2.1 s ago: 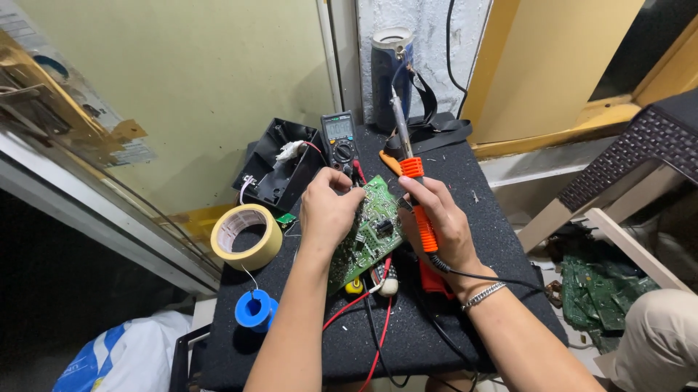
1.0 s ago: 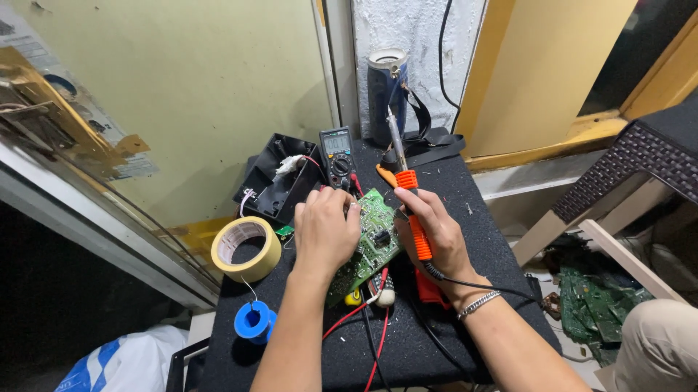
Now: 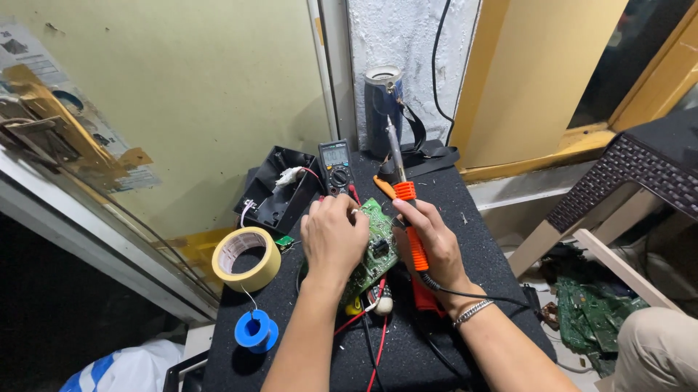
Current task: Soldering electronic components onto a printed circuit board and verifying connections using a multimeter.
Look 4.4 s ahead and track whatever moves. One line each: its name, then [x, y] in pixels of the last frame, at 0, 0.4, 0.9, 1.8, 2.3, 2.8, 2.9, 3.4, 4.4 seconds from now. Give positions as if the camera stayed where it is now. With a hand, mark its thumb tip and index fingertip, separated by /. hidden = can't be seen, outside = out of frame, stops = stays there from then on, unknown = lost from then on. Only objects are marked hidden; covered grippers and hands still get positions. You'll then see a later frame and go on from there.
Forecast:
orange soldering iron: [407, 200] [408, 199] [408, 200] [416, 195] [461, 191] [492, 208] [485, 212] [466, 214] [463, 217]
left hand: [355, 216]/[355, 214] [358, 218]/[363, 212] [357, 217]/[360, 213] [355, 214]/[352, 210] [365, 216]/[357, 198] [362, 217]/[351, 193] stops
right hand: [396, 229]/[393, 200] [397, 228]/[395, 199] [397, 227]/[396, 198] [401, 225]/[405, 193] [466, 206]/[469, 182] [518, 198]/[495, 200] [507, 200]/[486, 205] [482, 202]/[466, 206] [472, 210]/[464, 206]

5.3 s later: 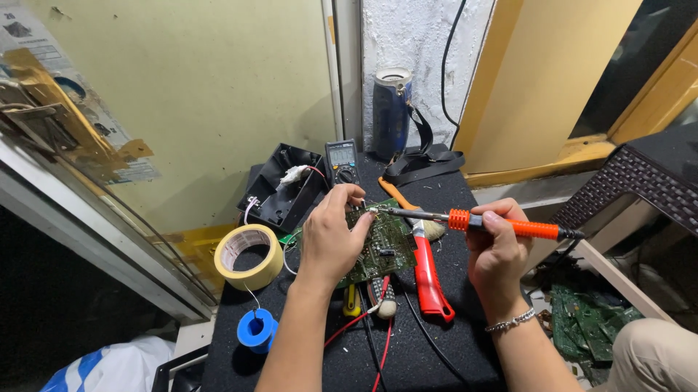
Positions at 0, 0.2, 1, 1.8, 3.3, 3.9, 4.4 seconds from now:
orange soldering iron: [473, 222] [472, 222] [472, 223] [503, 206] [430, 202] [454, 202] [504, 205]
green circuit board: [369, 243] [368, 243] [369, 243] [371, 244] [374, 243] [366, 252] [350, 348]
left hand: [370, 218]/[361, 198] [369, 218]/[361, 197] [370, 219]/[362, 198] [375, 221]/[367, 201] [371, 218]/[371, 212] [357, 209]/[352, 183] outside
right hand: [485, 214]/[475, 213] [484, 216]/[472, 214] [483, 217]/[472, 214] [517, 206]/[509, 197] [411, 233]/[422, 195] [450, 220]/[460, 187] [529, 201]/[522, 202]

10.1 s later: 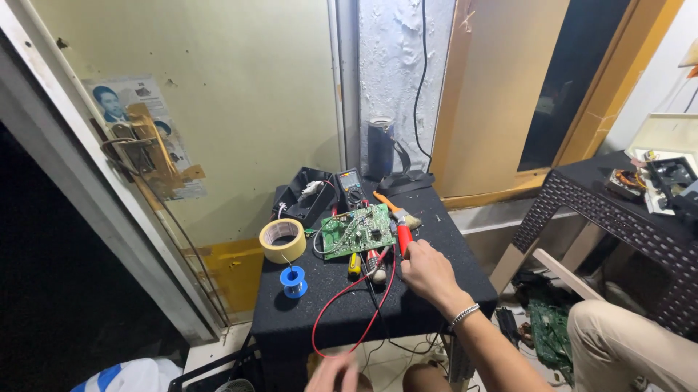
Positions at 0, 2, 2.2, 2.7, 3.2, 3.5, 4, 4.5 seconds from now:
red multimeter probe: hidden [247, 357] [292, 302] [337, 267] [339, 262] [343, 239] [351, 241] [350, 240]
grey multimeter probe with black lead: hidden [400, 214] [408, 209] [445, 197] [423, 202] [418, 203] [410, 209] [406, 212]
left hand: [347, 361]/[357, 359] [240, 360]/[270, 368] [283, 321]/[288, 302] [343, 260]/[345, 257] [347, 261]/[342, 254] [352, 233]/[348, 231] [358, 237]/[356, 234] [355, 237]/[354, 235]
right hand: [410, 261]/[412, 265] [407, 216]/[407, 207] [426, 208]/[420, 198] [436, 193]/[440, 190] [402, 195]/[399, 197] [391, 201]/[394, 201] [385, 213]/[386, 213] [383, 212]/[382, 208]

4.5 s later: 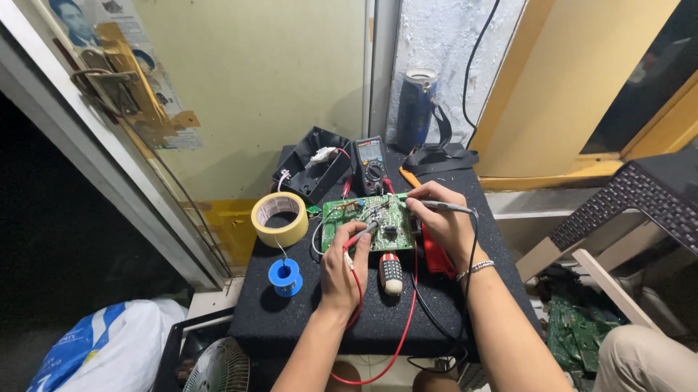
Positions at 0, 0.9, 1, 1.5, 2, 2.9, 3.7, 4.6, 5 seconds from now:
grey multimeter probe with black lead: [437, 205] [435, 209] [430, 210] [432, 210] [431, 208] [439, 206] [442, 208] [423, 203] [422, 207]

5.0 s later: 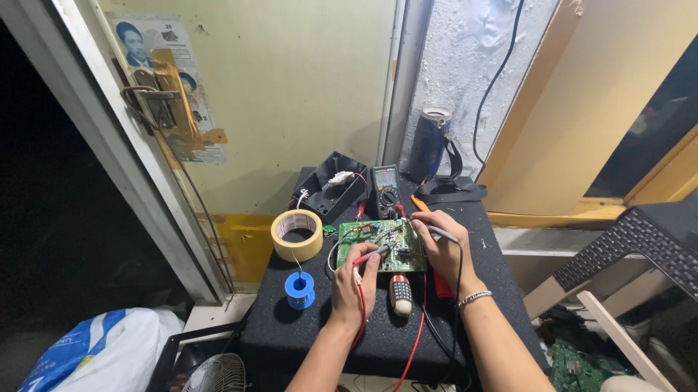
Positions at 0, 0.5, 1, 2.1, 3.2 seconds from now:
grey multimeter probe with black lead: [436, 231] [452, 229] [451, 230] [459, 227] [462, 231]
right hand: [416, 223]/[413, 221] [430, 215]/[422, 210] [431, 217]/[426, 226] [436, 215]/[430, 226] [438, 223]/[439, 229]

